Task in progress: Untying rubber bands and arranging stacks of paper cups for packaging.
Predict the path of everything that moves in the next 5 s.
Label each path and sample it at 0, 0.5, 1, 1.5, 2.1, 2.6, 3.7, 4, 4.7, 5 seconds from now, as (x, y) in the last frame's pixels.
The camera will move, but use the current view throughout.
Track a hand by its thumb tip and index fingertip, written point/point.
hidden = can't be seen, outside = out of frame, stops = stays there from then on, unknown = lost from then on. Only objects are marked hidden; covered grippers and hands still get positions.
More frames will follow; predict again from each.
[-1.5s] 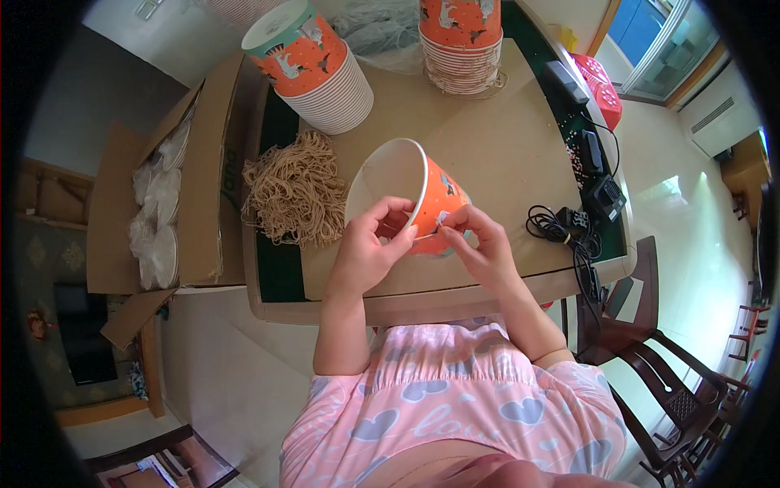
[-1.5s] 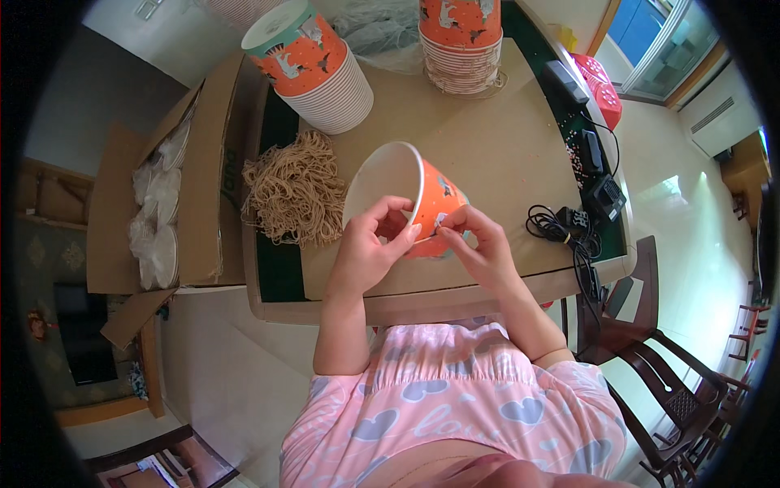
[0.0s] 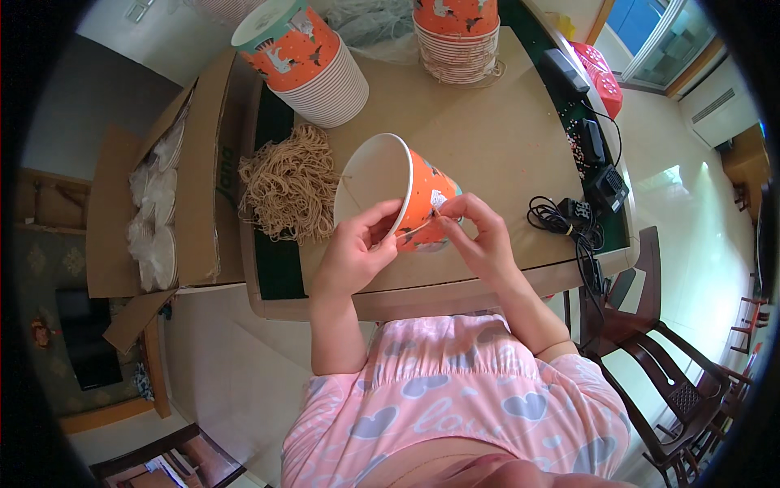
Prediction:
orange patterned paper cup: (400, 193) (406, 189) (408, 187) (405, 186) (409, 187) (417, 191) stops
piece of tan twine: (403, 233) (408, 226) (411, 225) (370, 209) stops
left hand: (396, 237)/(408, 201) (409, 231)/(409, 192) (413, 229)/(411, 201) (416, 231)/(421, 218) (412, 228)/(414, 215) (415, 233)/(416, 217) stops
right hand: (441, 222)/(443, 217) (435, 230)/(439, 224) (438, 231)/(443, 225) (436, 232)/(444, 228) (437, 243)/(440, 236) (440, 242)/(446, 237) (438, 251)/(441, 245) stops

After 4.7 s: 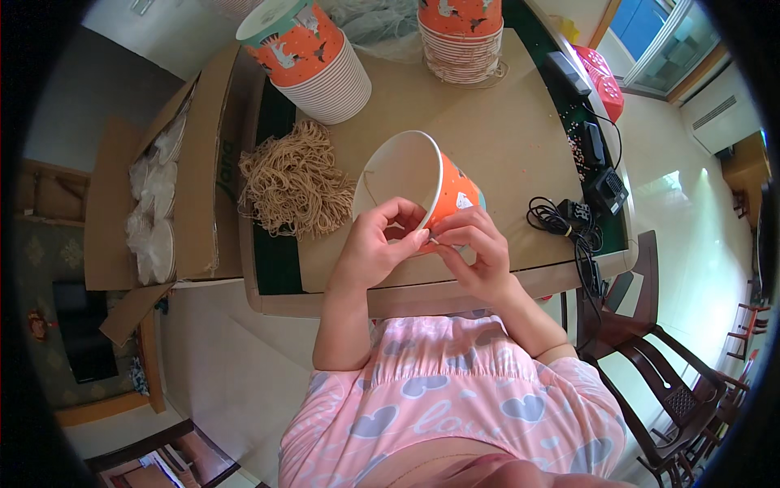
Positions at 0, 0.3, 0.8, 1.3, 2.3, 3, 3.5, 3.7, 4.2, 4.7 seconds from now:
orange patterned paper cup: (418, 190) (418, 190) (419, 189) (419, 187) (405, 183) (405, 185) (401, 188) (401, 194) (405, 201) (406, 207)
piece of tan twine: (374, 201) (374, 200) (375, 199) (373, 199) (375, 210) (376, 212) (373, 219) (371, 225) (373, 237) (379, 242)
left hand: (423, 233)/(423, 219) (421, 231)/(421, 217) (419, 227)/(417, 218) (419, 216)/(419, 210) (424, 226)/(432, 207) (426, 231)/(435, 208) (437, 235)/(445, 215) (439, 234)/(447, 221) (449, 230)/(448, 226) (453, 233)/(450, 229)
right hand: (438, 248)/(444, 242) (441, 246)/(445, 240) (442, 247)/(446, 241) (434, 246)/(437, 240) (447, 229)/(450, 228) (452, 227)/(454, 226) (451, 228)/(452, 227) (455, 231)/(456, 232) (459, 245)/(458, 247) (460, 276)/(461, 274)

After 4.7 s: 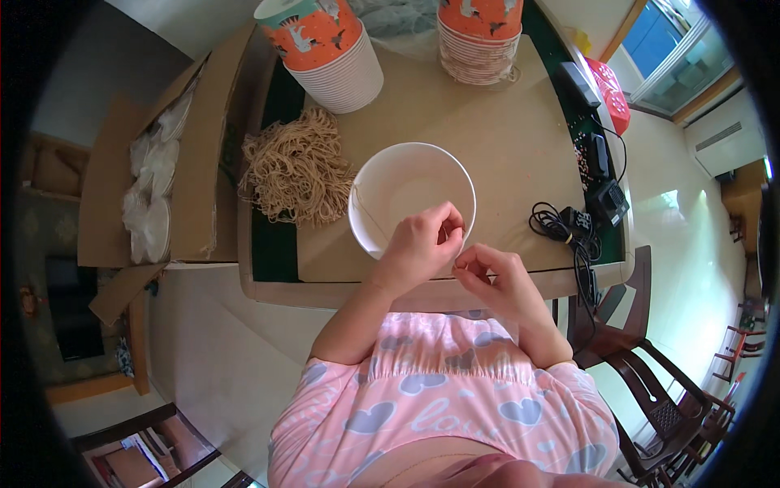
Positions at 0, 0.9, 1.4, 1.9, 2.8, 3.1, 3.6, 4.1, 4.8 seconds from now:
piece of tan twine: (383, 234) (379, 250) (385, 245) (391, 228) (409, 227) (410, 224) (444, 217) (434, 212) (434, 220)
left hand: (457, 231)/(455, 227) (451, 222)/(455, 222) (455, 224)/(455, 222) (463, 229)/(450, 232) (471, 238)/(477, 223) (463, 237)/(462, 225) (456, 212)/(460, 221) (446, 211)/(450, 208) (449, 220)/(448, 217)
right hand: (462, 274)/(463, 272) (451, 266)/(455, 259) (464, 233)/(466, 215) (469, 213)/(468, 210) (475, 199)/(468, 200) (467, 206)/(471, 205) (462, 215)/(463, 206) (464, 222)/(452, 199) (457, 222)/(454, 211)

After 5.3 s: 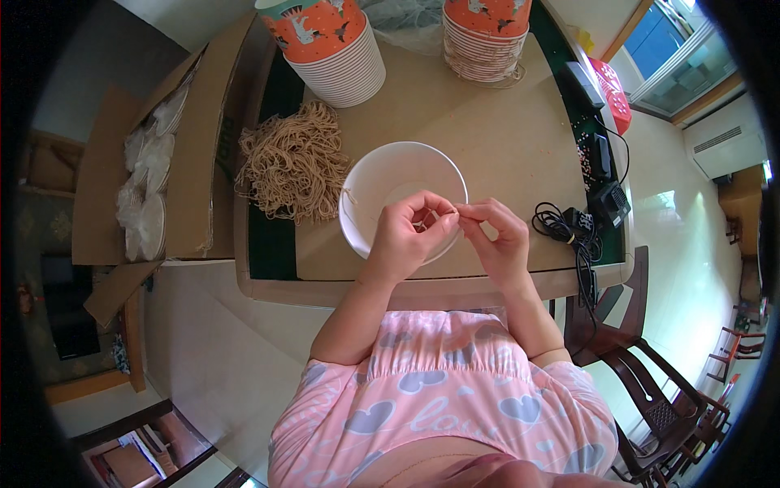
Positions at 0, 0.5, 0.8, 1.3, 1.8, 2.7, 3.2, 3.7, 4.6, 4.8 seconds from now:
left hand: (454, 216)/(452, 214) (450, 216)/(453, 210) (447, 212)/(454, 204) (447, 209)/(450, 206) (446, 210)/(453, 206) (444, 209)/(445, 208) (444, 209)/(445, 208) (443, 210)/(443, 208) (436, 208)/(436, 209) (436, 209)/(436, 210)

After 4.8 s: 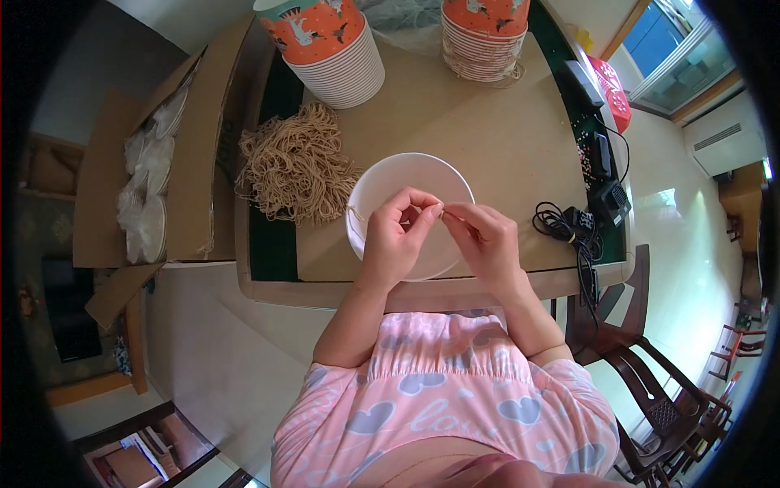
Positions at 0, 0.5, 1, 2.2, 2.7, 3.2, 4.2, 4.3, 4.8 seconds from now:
piece of tan twine: (441, 212) (439, 209) (437, 210) (443, 210) (448, 212) (455, 220) stops
left hand: (436, 209)/(436, 210) (431, 207)/(430, 208) (432, 206)/(430, 208) (438, 205)/(436, 207) (444, 209)/(439, 210) (454, 223)/(449, 218) (449, 221)/(447, 216) stops
right hand: (447, 223)/(448, 208) (448, 220)/(452, 213) (443, 220)/(444, 213) (452, 219)/(452, 214) (456, 220)/(461, 211) (465, 212)/(466, 204) (466, 215)/(469, 204) (464, 217)/(468, 204) (459, 221)/(466, 215)

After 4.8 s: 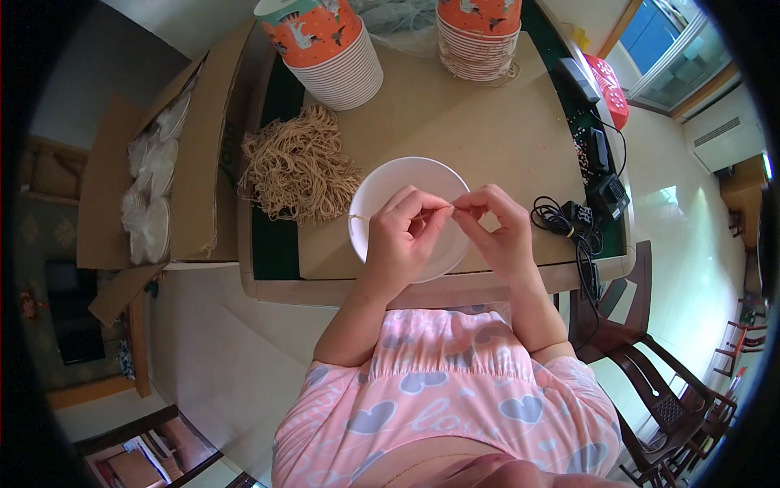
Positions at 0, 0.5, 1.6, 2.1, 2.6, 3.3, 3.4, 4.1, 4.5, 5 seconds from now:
orange patterned paper cup: (411, 218) (419, 227) (430, 234) (431, 244) (426, 233) (420, 224) (420, 224) (417, 224) (420, 220) (478, 17)
piece of tan twine: (451, 209) (455, 223) (414, 189) (422, 177) (415, 168) (400, 159) (400, 158) (396, 157) (392, 156) (396, 21)
left hand: (447, 210)/(442, 209) (451, 228)/(449, 229) (371, 198)/(395, 206) (392, 179)/(413, 177) (388, 182)/(408, 178) (363, 170)/(374, 168) (364, 171)/(374, 168) (353, 169)/(374, 165) (351, 168)/(366, 167) (356, 13)/(371, 17)
right hand: (456, 215)/(462, 208) (464, 222)/(468, 215) (483, 207)/(488, 204) (474, 205)/(477, 196) (440, 181)/(460, 176) (460, 175)/(468, 165) (457, 176)/(465, 165) (459, 170)/(458, 166) (471, 163)/(471, 160) outside

